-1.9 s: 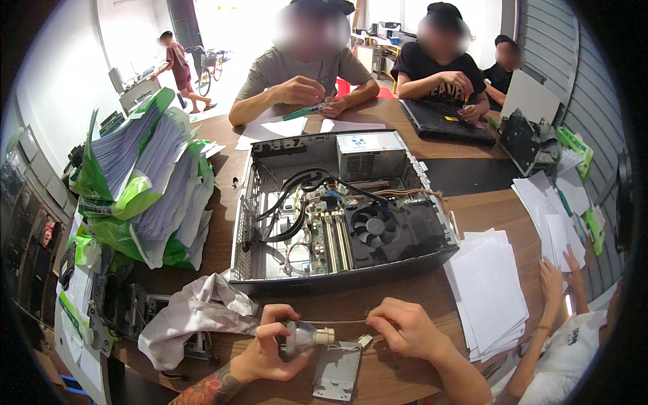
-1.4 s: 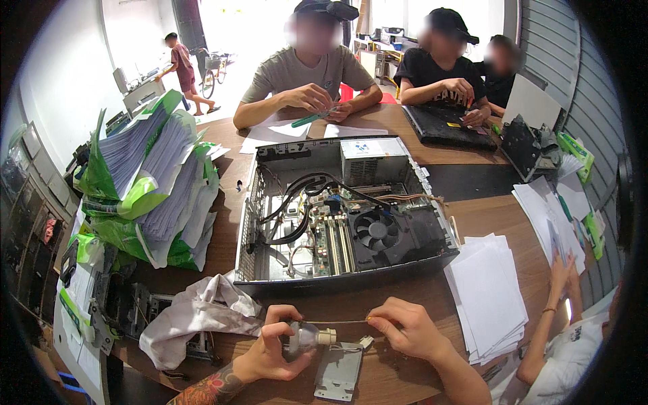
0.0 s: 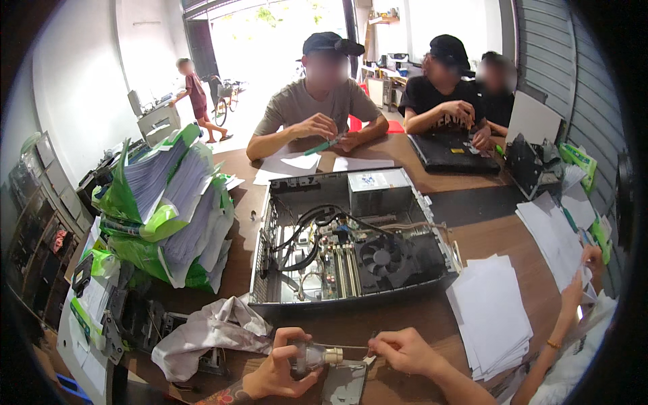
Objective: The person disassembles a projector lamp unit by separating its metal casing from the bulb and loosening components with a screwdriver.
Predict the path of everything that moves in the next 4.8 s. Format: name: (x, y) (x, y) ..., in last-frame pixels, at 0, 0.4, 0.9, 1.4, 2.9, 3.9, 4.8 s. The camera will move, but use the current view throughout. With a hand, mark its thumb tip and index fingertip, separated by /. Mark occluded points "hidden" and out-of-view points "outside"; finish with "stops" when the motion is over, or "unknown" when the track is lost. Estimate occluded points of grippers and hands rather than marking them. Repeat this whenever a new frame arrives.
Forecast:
left hand: (320, 368)/(300, 348) (318, 366)/(301, 343) (317, 366)/(299, 344) (316, 367)/(300, 345) (316, 369)/(299, 347) (317, 366)/(301, 343) (317, 371)/(309, 360)
right hand: (368, 353)/(371, 350) (370, 346)/(371, 337) (366, 351)/(373, 342) (365, 352)/(372, 342) (375, 355)/(375, 348) (376, 350)/(376, 344) (373, 354)/(370, 348)

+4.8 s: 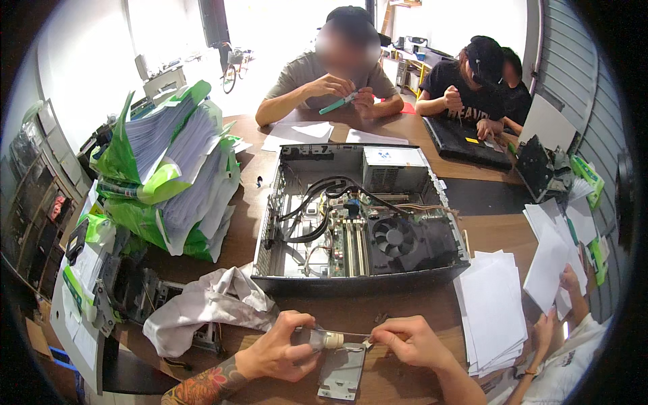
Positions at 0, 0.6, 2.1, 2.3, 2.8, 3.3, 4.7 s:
yellow-handled screwdriver: (367, 335) (364, 335) (362, 329) (361, 334) (363, 345) (353, 350) (437, 377)
left hand: (316, 353)/(311, 342) (316, 356)/(307, 337) (316, 354)/(309, 317) (310, 331)/(297, 300) (312, 359)/(301, 319) (306, 359)/(303, 318) (306, 357)/(308, 329)
right hand: (376, 339)/(373, 333) (373, 341)/(373, 332) (367, 334)/(375, 330) (368, 337)/(376, 333) (366, 353)/(368, 348) (360, 354)/(369, 350) (438, 379)/(443, 375)

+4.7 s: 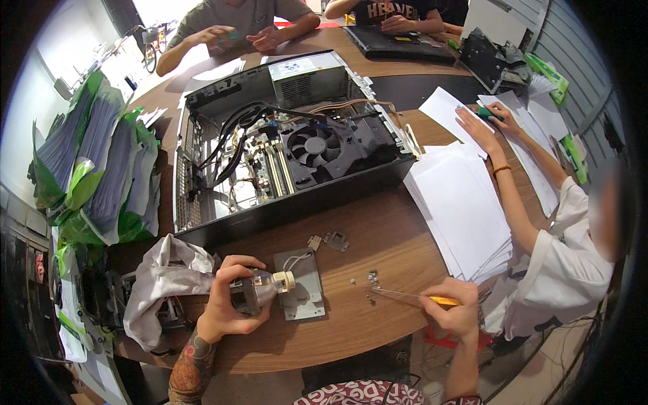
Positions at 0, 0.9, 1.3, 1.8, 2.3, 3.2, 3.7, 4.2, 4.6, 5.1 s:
yellow-handled screwdriver: (419, 297) (421, 298) (414, 293) (418, 295) (422, 298) (336, 267) (330, 280) (328, 283) stops
projector lamp bulb assembly: (261, 289) (263, 289) (265, 289) (267, 289) (268, 289) (274, 286) (270, 282) stops
left hand: (267, 305)/(250, 274) (269, 304)/(251, 271) (274, 306)/(252, 272) (275, 305)/(254, 272) (276, 305)/(258, 272) (294, 303)/(254, 266) (292, 296)/(247, 267) (292, 292)/(245, 269) (293, 294)/(247, 269) (292, 299)/(252, 274)

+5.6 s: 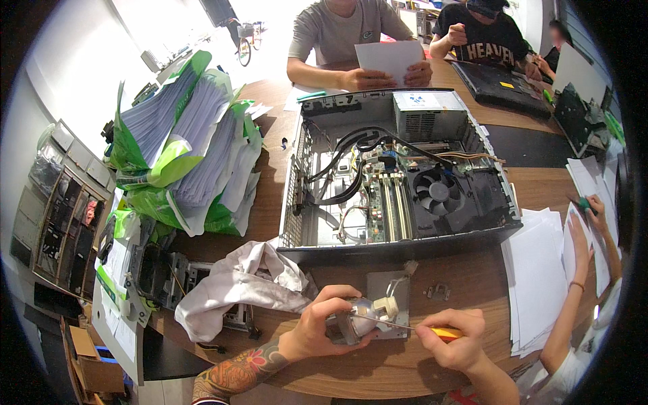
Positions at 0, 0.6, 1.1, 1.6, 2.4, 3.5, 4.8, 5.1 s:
yellow-handled screwdriver: (413, 328) (440, 322) (447, 362) (437, 359) (432, 357) (417, 366) (413, 314) (424, 303)
projector lamp bulb assembly: (362, 317) (363, 317) (361, 309) (359, 304) stops
left hand: (373, 336)/(348, 304) (371, 333)/(366, 300) (368, 333)/(370, 295) (375, 359)/(383, 348) (364, 341)/(365, 337) (353, 348)/(360, 338) (339, 315)/(336, 278) (361, 328)/(340, 265)
right hand: (417, 330)/(420, 327) (442, 322)/(444, 321) (452, 363)/(455, 362) (441, 360)/(443, 358) (434, 358)/(440, 357) (420, 370)/(425, 369) (418, 319)/(423, 313) (430, 307)/(435, 302)

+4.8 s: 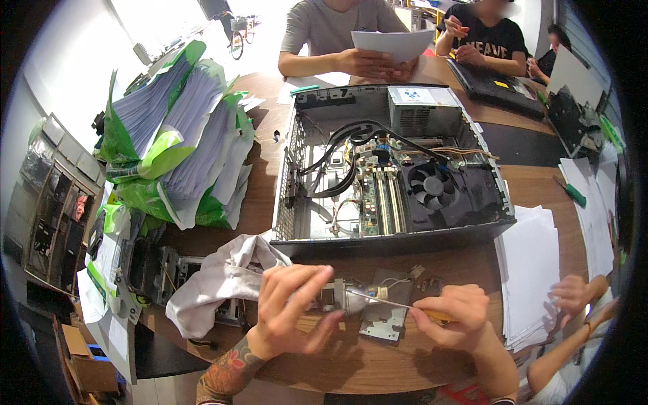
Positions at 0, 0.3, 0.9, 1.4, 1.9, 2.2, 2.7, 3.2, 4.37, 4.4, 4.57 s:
yellow-handled screwdriver: (409, 308) (419, 296) (420, 298) (407, 307) (408, 309) (408, 311) stops
left hand: (334, 309)/(332, 271) (355, 322)/(334, 258) (351, 308)/(335, 271) (350, 311)/(339, 272) (353, 316)/(340, 275) (351, 318)/(340, 275) (344, 322)/(348, 279) stops
right hand: (414, 313)/(419, 306) (425, 301)/(431, 296) (424, 302)/(430, 297) (412, 310)/(418, 306) (413, 314)/(420, 310) (414, 316)/(421, 310) (416, 319)/(421, 313) (414, 320)/(421, 316) (417, 318)/(423, 313) stops

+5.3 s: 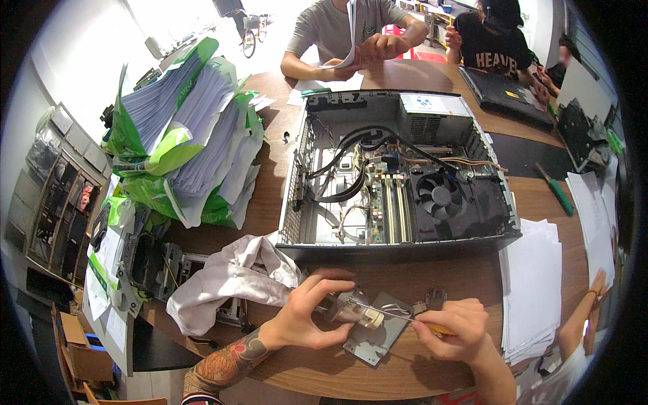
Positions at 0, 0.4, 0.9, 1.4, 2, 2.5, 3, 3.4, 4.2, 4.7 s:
yellow-handled screwdriver: (411, 320) (417, 316) (419, 321) (425, 315) (418, 316) (415, 317) (411, 319) (416, 317) (417, 309) (414, 313)
projector lamp bulb assembly: (352, 309) (352, 308) (350, 305) (349, 304) (346, 297) (347, 297) (345, 298) (349, 300) stops
left hand: (347, 323)/(353, 285) (350, 326)/(349, 284) (349, 325)/(343, 282) (349, 318)/(350, 281) (347, 305)/(349, 292) (340, 307)/(346, 299) (334, 309)/(342, 301) (340, 311)/(343, 289) (357, 315)/(334, 279) (356, 316)/(338, 281)
right hand: (416, 324)/(422, 320) (422, 318)/(426, 315) (426, 323)/(431, 319) (430, 319)/(435, 316) (421, 317)/(426, 316) unknown

